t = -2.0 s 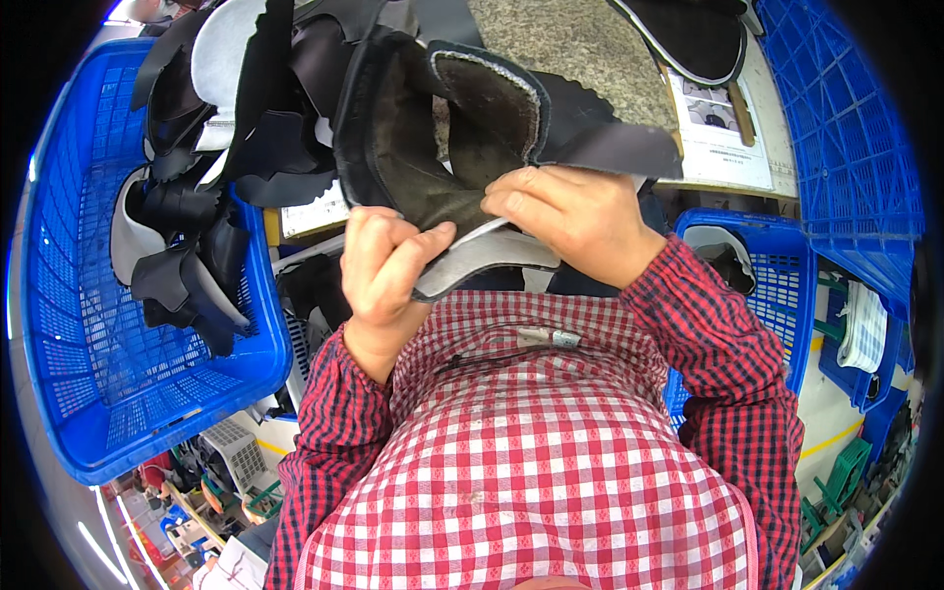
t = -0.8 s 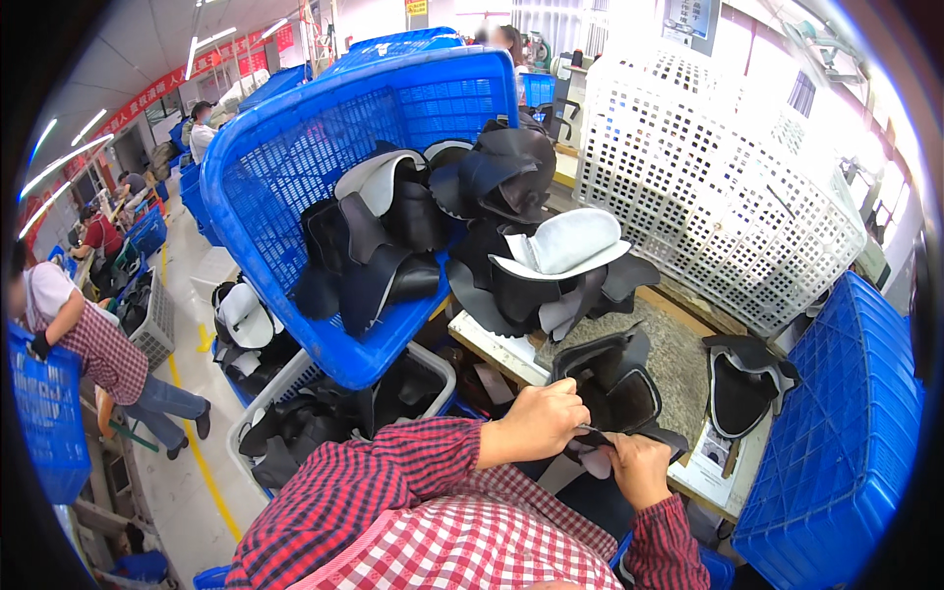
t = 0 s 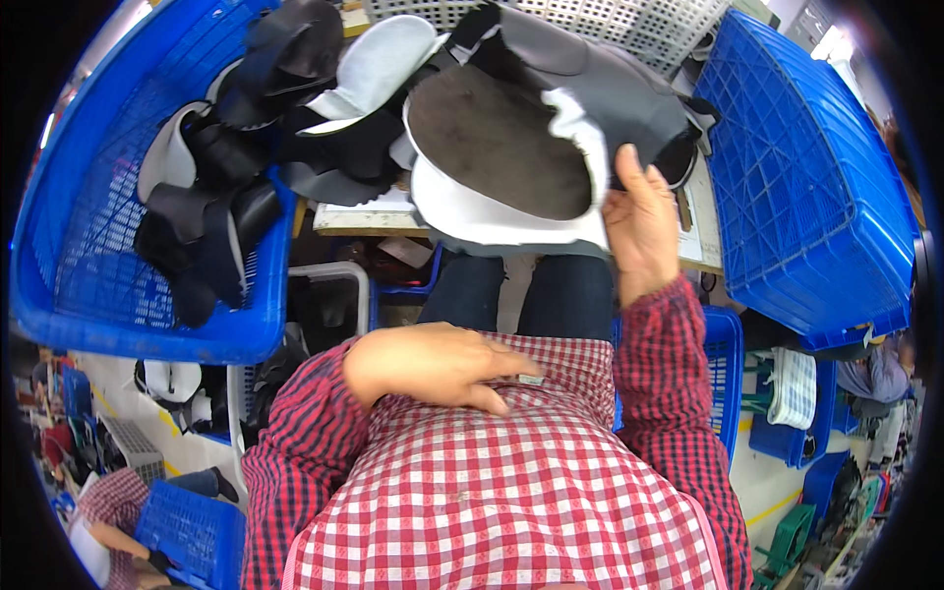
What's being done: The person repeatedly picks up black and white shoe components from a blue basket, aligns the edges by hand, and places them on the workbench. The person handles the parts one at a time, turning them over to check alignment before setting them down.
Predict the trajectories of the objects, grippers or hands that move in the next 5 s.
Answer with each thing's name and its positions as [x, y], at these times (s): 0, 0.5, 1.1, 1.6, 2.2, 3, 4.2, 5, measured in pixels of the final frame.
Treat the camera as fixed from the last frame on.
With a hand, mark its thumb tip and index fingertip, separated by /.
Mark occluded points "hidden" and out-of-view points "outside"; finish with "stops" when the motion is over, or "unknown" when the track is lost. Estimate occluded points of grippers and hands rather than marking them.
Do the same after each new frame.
black leather boot upper with dark lining: [531, 133] [508, 168] [521, 160] [523, 158] [517, 179] [532, 304] [530, 328] [524, 317]
left hand: [509, 391]/[535, 343] [535, 259]/[544, 240] [554, 260]/[578, 248] [510, 192]/[511, 187] [438, 234]/[443, 236] [474, 340]/[475, 322] unknown
right hand: [624, 151]/[617, 149] [584, 183]/[560, 185] [585, 175]/[570, 177] [568, 190]/[558, 194] [571, 206]/[567, 206] [539, 364]/[550, 361] [531, 352]/[544, 355] [512, 331]/[523, 307]

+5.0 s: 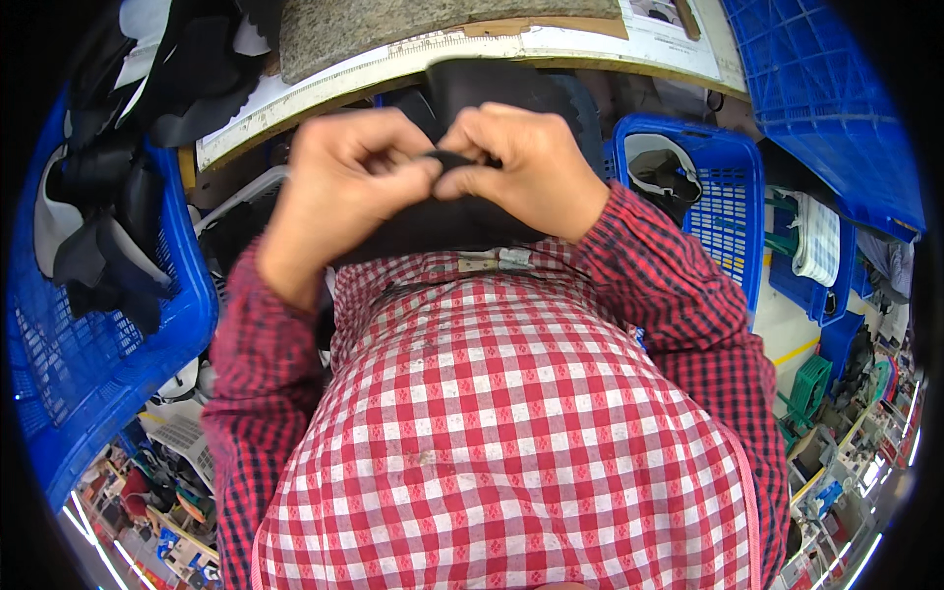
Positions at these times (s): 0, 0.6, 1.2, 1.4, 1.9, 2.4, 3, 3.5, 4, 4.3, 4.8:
black leather boot upper with dark lining: [465, 177] [448, 204] [441, 200] [443, 199] [430, 200] [434, 193] [440, 158] [440, 159] [418, 193] [382, 203] [390, 162]
left hand: [436, 172]/[429, 175] [385, 205]/[409, 189] [375, 189]/[388, 170] [391, 211]/[374, 176] [389, 207]/[375, 179] [421, 170]/[417, 146] [434, 151]/[419, 142] [430, 154]/[411, 144] [396, 175]/[372, 165] [387, 215]/[368, 189] [341, 195]/[322, 183]
right hand: [455, 197]/[462, 162] [481, 226]/[485, 209] [452, 208]/[455, 194] [448, 209]/[452, 178] [422, 212]/[443, 172] [438, 191]/[441, 159] [444, 180]/[459, 150] [471, 178]/[445, 160] [438, 195]/[419, 183] [414, 224]/[395, 197] [335, 166]/[295, 161]

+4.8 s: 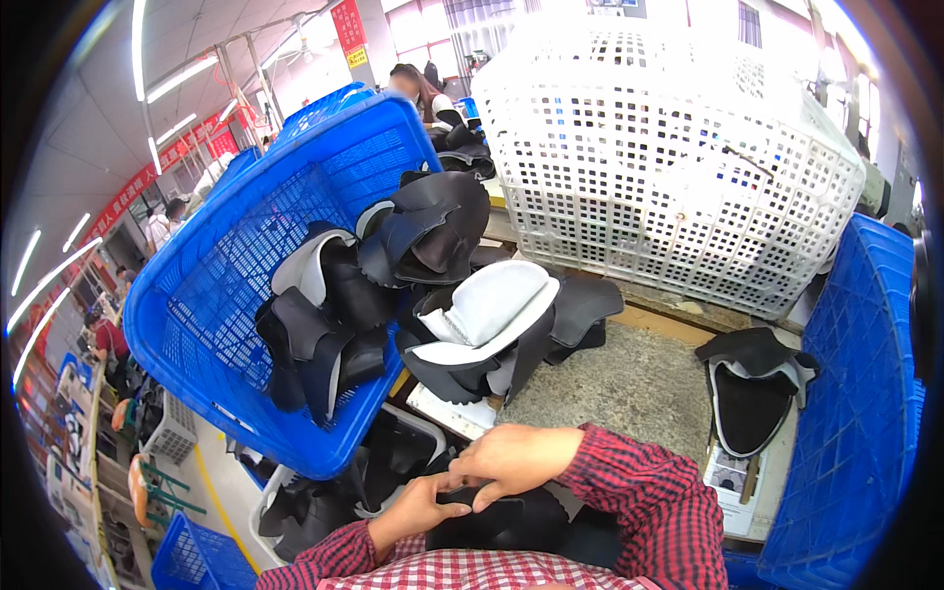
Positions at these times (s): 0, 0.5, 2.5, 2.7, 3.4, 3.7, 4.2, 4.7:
left hand: [470, 508]/[465, 490] [491, 501]/[484, 487] [495, 498]/[484, 485] stops
right hand: [487, 509]/[471, 484] [703, 489]/[669, 488] [670, 529]/[666, 511] [668, 534]/[663, 513] [673, 532]/[666, 516] [671, 532]/[667, 514] stops

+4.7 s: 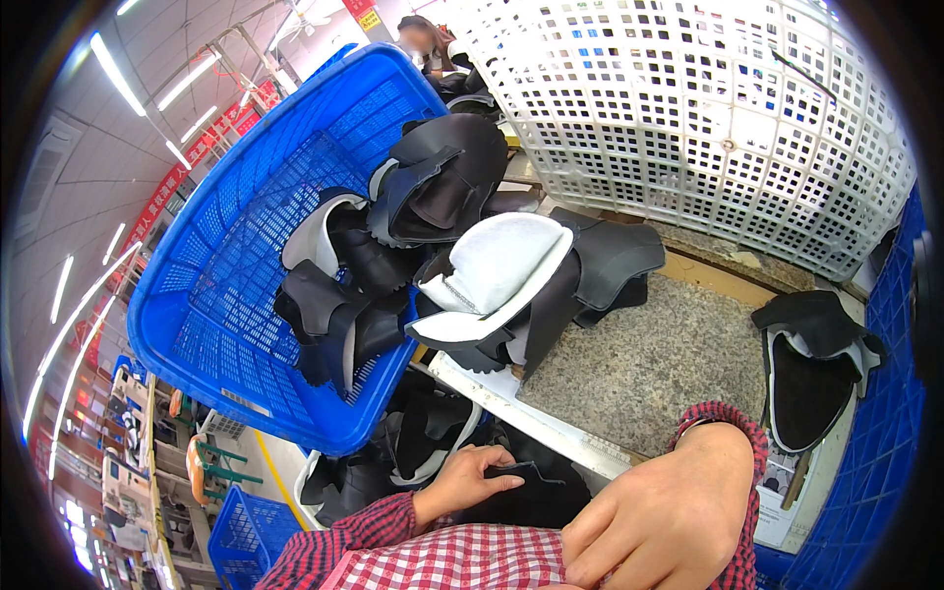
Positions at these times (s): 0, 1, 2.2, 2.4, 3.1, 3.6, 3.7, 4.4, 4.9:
black leather boot upper with dark lining: [531, 493] [528, 493] [528, 493] [528, 492] [528, 493] [528, 492] [528, 491] [506, 518] [495, 522]
right hand: outside/[657, 582] outside outside outside/[630, 589] outside/[632, 589] outside outside [491, 521]/[470, 502] [486, 495]/[486, 477]

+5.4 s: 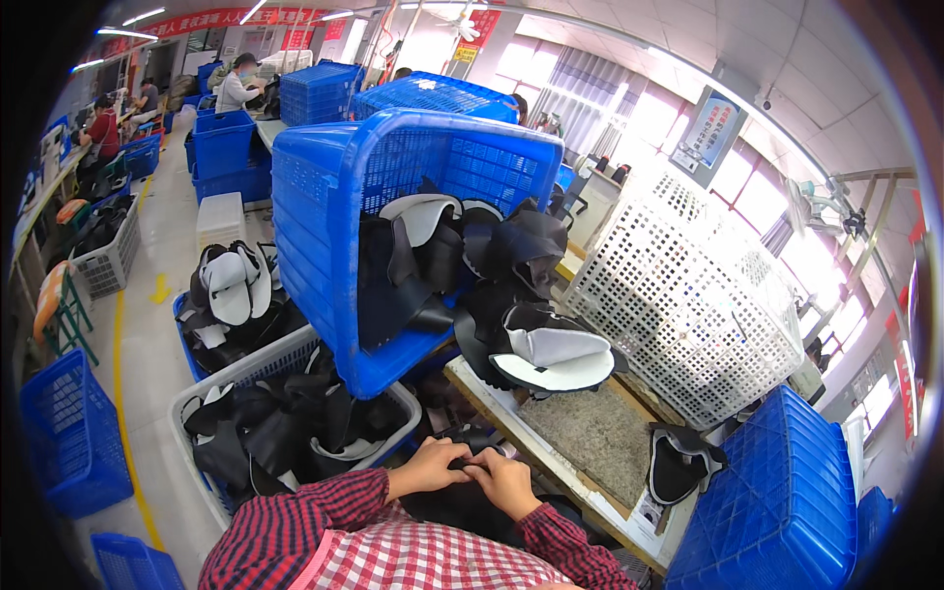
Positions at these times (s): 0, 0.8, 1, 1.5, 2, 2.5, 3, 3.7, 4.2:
black leather boot upper with dark lining: [465, 499] [561, 510] [612, 496] [571, 480] [551, 499] [510, 513] [516, 504] [515, 485] [506, 504]
black leather boot upper with white lining: [549, 351] [553, 357] [562, 332] [561, 349] [546, 351] stops
left hand: [468, 477]/[468, 462] [521, 407]/[539, 395] [539, 374]/[551, 367] [509, 371]/[525, 374] [526, 491]/[524, 482] [498, 485]/[499, 478] [498, 448]/[496, 447] [517, 413]/[525, 413] [531, 487]/[530, 482]
right hand: [470, 469]/[479, 462] [591, 526]/[602, 499] [637, 517]/[651, 496] [577, 493]/[592, 485] [530, 508]/[541, 504] [515, 517]/[523, 513] [536, 514]/[541, 511] [555, 507]/[558, 492] [534, 513]/[539, 498]

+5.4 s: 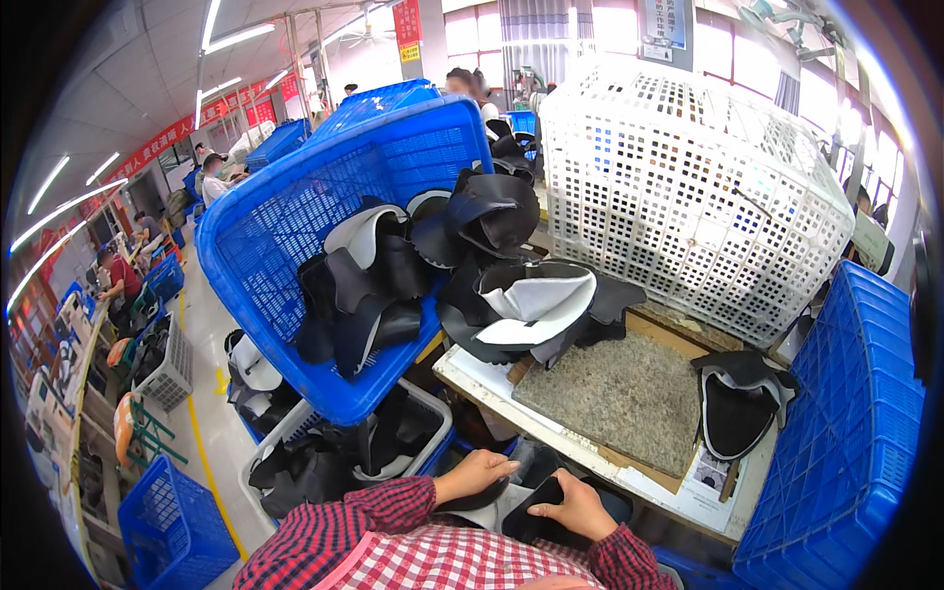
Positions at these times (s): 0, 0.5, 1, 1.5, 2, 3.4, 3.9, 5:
black leather boot upper with dark lining: [516, 499] [499, 490] [504, 484] [493, 467] [491, 467] [522, 508] [524, 516] [523, 522]
left hand: [518, 464]/[499, 477] [457, 432]/[457, 461] [454, 480]/[471, 468] [472, 484]/[483, 474] [452, 495]/[461, 487] [500, 490]/[511, 492] [481, 533]/[499, 527] [527, 506]/[537, 506]
right hand: [529, 512]/[548, 485] [541, 507]/[562, 486] [536, 512]/[554, 489] [528, 526]/[533, 512] [518, 527]/[514, 503] [506, 502]/[512, 500] [528, 511]/[530, 497] [547, 520]/[561, 514]

